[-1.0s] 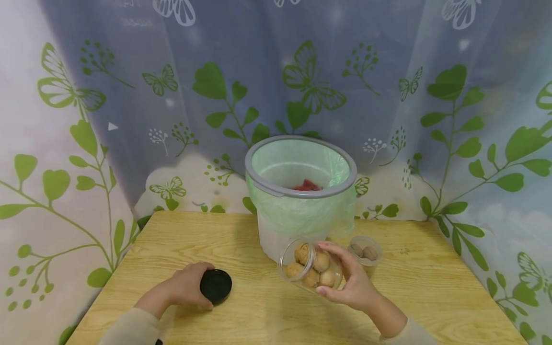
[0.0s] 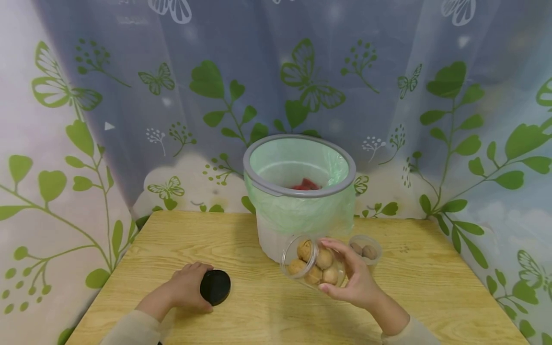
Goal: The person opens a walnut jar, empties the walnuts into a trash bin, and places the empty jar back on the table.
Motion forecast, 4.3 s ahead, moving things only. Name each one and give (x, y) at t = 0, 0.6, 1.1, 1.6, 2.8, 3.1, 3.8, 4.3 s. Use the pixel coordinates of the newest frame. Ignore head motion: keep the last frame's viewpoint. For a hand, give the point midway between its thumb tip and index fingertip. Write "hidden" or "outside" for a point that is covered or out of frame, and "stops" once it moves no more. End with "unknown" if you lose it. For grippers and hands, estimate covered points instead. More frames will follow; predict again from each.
clear plastic jar: (315, 264) (316, 263) (319, 263) (321, 262) (327, 261) (331, 259) (334, 258) (335, 259)
bunch of light brown walnuts: (315, 264) (317, 263) (320, 264) (321, 263) (327, 262) (332, 260) stops
left hand: (218, 281) (218, 281) (221, 276) (227, 258) (248, 220) (252, 209) (262, 186) (267, 176)
right hand: (320, 259) (321, 259) (323, 258) (325, 257) (330, 256) (334, 256) stops

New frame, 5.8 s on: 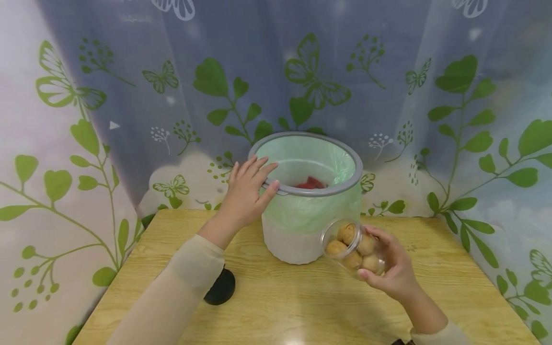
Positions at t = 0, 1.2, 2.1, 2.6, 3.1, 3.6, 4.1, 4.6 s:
clear plastic jar: (354, 248) (388, 200) (387, 169) (379, 157) (375, 153) (367, 148) (366, 147) (364, 153)
bunch of light brown walnuts: (354, 249) (387, 202) (386, 169) (376, 157) (371, 153) (365, 147) (364, 148) (361, 154)
right hand: (359, 245) (391, 201) (388, 172) (378, 161) (370, 157) (364, 149) (361, 150) (358, 154)

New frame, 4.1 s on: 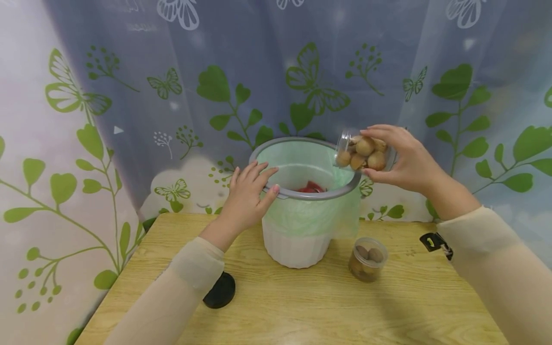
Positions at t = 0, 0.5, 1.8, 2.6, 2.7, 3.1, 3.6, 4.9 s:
clear plastic jar: (364, 151) (362, 157) (363, 151) (362, 160) (362, 160) (360, 149) (359, 160) (357, 160)
bunch of light brown walnuts: (362, 152) (360, 158) (363, 154) (361, 168) (361, 168) (357, 157) (354, 170) hidden
right hand: (359, 155) (356, 159) (356, 157) (355, 163) (355, 163) (353, 157) (352, 163) (351, 164)

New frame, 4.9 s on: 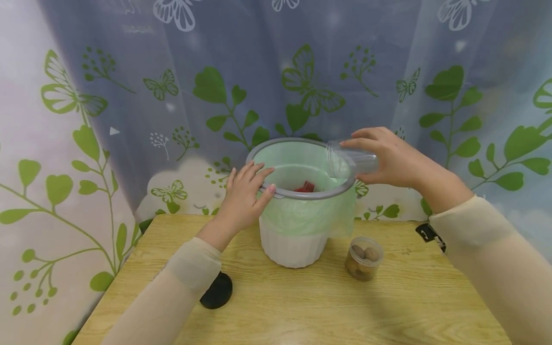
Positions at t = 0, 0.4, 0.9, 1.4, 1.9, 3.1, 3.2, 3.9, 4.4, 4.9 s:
clear plastic jar: (352, 160) (350, 135) (348, 159) (348, 160) (346, 158) (359, 168) (362, 169) (376, 179) (383, 188) (376, 201)
right hand: (346, 163) (345, 144) (344, 165) (344, 165) (343, 164) (351, 174) (354, 175) (365, 180) (378, 187) (375, 203)

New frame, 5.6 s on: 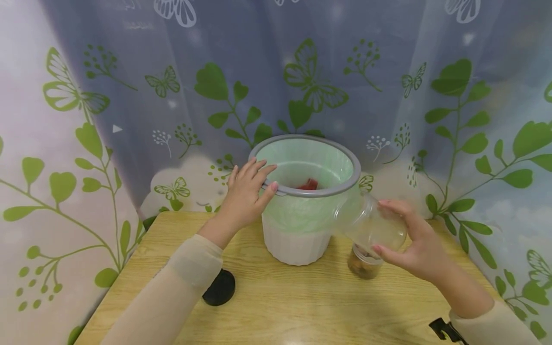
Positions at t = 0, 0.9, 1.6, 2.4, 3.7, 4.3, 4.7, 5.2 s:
clear plastic jar: (371, 222) (352, 247) (336, 259) (316, 272) (296, 280) (291, 280) (296, 280) (302, 281)
right hand: (370, 222) (355, 243) (338, 253) (318, 261) (298, 269) (294, 270) (299, 271) (306, 268)

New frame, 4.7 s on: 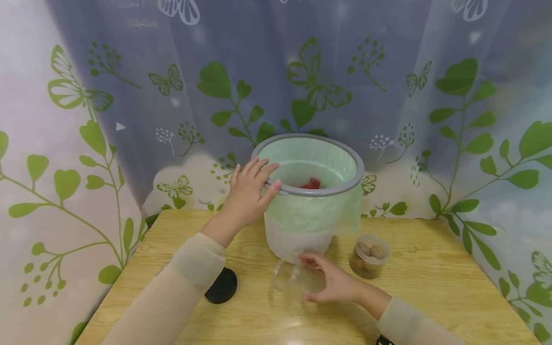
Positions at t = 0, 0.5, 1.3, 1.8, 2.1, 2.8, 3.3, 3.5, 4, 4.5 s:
right hand: (301, 270) (308, 267) (310, 267) (309, 267) (309, 267) (307, 266) (307, 265) (309, 264) (315, 259) (323, 255)

